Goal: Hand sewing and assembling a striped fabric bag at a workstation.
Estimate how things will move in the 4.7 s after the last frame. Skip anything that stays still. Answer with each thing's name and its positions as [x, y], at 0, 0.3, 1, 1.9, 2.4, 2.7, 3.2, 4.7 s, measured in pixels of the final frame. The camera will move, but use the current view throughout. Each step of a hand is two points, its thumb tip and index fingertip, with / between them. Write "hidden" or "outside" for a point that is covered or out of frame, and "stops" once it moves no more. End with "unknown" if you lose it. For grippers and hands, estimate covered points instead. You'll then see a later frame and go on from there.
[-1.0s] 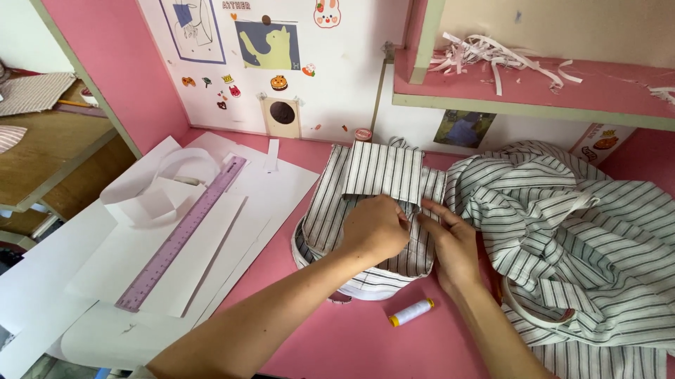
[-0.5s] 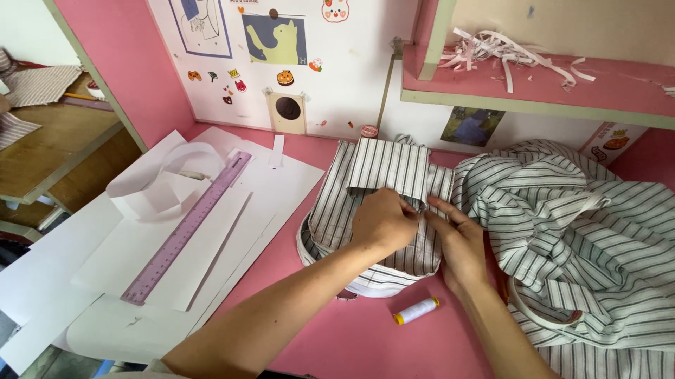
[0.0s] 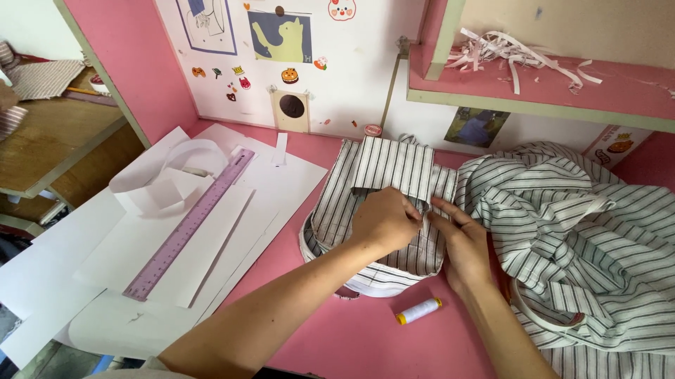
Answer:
striped fabric bag: [378, 216] [378, 217] [378, 216] [383, 216] [387, 215] stops
left hand: [412, 221]/[422, 222] [408, 217]/[414, 222] [402, 226]/[399, 235] [410, 225]/[404, 228] [409, 215]/[412, 220] [407, 219]/[410, 218] [401, 212]/[408, 216] [404, 213]/[419, 214]
right hand: [429, 214]/[435, 196] [430, 217]/[435, 198] [430, 215]/[436, 197] [441, 213]/[434, 203] [443, 211]/[445, 199] stops

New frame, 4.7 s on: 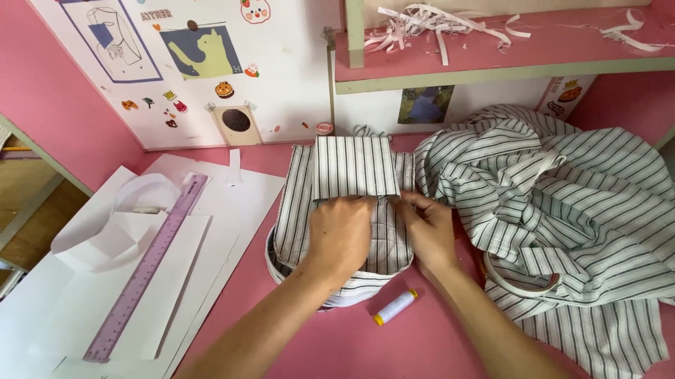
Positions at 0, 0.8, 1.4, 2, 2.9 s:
left hand: [355, 214]/[371, 212] [371, 216]/[382, 207] [376, 204]/[383, 223] [386, 179]/[397, 174] [315, 221]/[327, 215]

